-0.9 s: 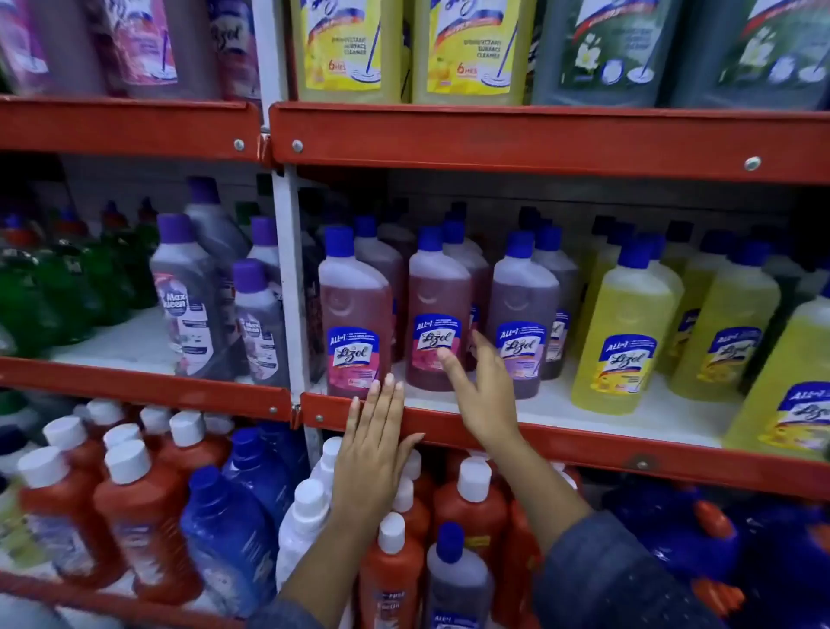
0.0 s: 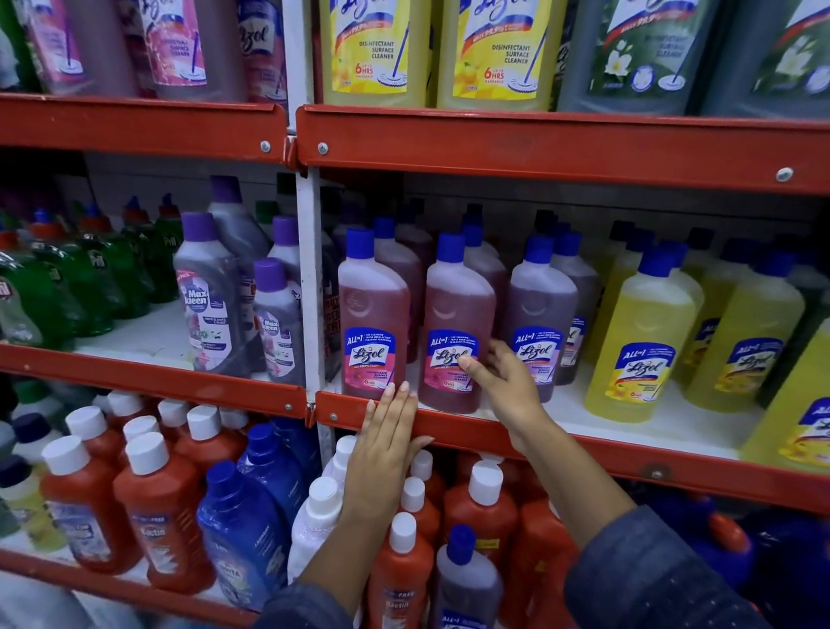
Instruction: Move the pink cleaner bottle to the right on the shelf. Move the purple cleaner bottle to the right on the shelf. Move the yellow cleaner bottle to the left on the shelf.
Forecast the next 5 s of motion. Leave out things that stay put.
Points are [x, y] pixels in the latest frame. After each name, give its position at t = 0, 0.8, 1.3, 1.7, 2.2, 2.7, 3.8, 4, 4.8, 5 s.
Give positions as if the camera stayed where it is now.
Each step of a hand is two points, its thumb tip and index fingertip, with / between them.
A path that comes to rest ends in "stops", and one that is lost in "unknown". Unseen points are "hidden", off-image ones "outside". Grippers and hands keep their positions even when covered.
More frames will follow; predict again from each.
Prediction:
purple Lizol cleaner bottle: [538, 324] [538, 324] [543, 333] [554, 348] stops
yellow Lizol cleaner bottle: [642, 341] [642, 341] [642, 341] [642, 341] [642, 341] [651, 348] [661, 363] [665, 364] [709, 365] [712, 366]
left hand: [431, 428]/[413, 390] [437, 437]/[416, 398] [437, 435]/[416, 399] [438, 435]/[416, 402] [438, 436]/[416, 402] [435, 437]/[415, 399] [643, 441]/[615, 382] [678, 423]/[647, 376] [718, 417]/[690, 391] [722, 415]/[687, 387]
right hand: [460, 358]/[471, 342] [545, 363]/[566, 346] [550, 358]/[551, 346] [562, 383]/[557, 366] [658, 360]/[689, 352] [664, 361]/[656, 354] [700, 415]/[718, 390] [693, 411]/[698, 382] [733, 429]/[740, 386] [738, 426]/[749, 387]

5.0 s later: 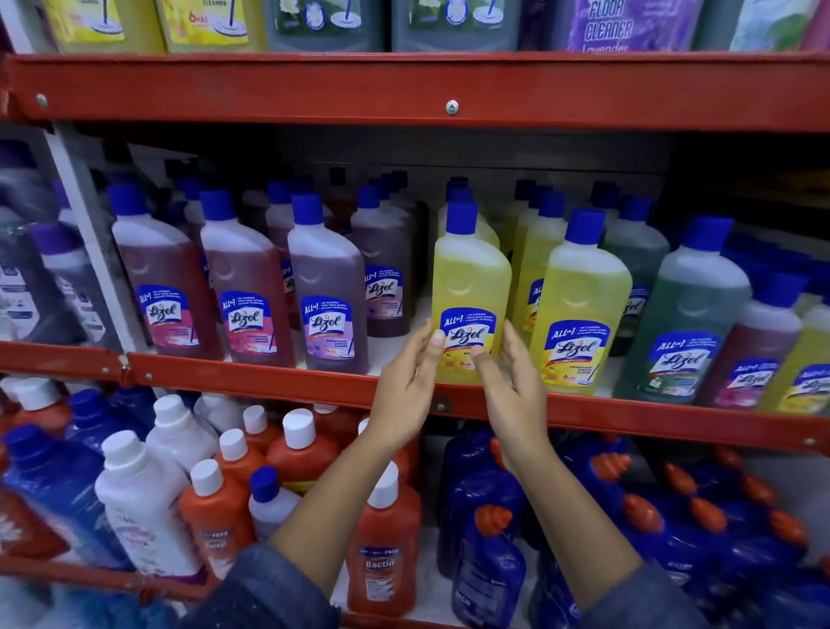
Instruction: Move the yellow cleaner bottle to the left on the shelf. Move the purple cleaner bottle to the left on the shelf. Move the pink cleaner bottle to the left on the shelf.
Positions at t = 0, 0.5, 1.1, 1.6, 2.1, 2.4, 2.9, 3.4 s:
pink Lizol cleaner bottle: [245, 285] [245, 285] [245, 285] [245, 285] [245, 285] [245, 285] [245, 282] [272, 285]
purple Lizol cleaner bottle: [327, 291] [327, 291] [333, 289] [366, 290] [372, 290] stops
left hand: [441, 337]/[444, 319] [400, 332]/[408, 321] [317, 329]/[302, 310] [350, 333]/[333, 314] [356, 333]/[337, 313] [297, 321]/[287, 310] [232, 317]/[220, 299] [259, 322]/[247, 304]
right hand: [475, 349]/[500, 316] [468, 347]/[475, 323] [333, 325]/[363, 301] [369, 330]/[400, 306] [378, 332]/[412, 308] [335, 333]/[352, 314] [258, 319]/[288, 300] [283, 321]/[311, 302]

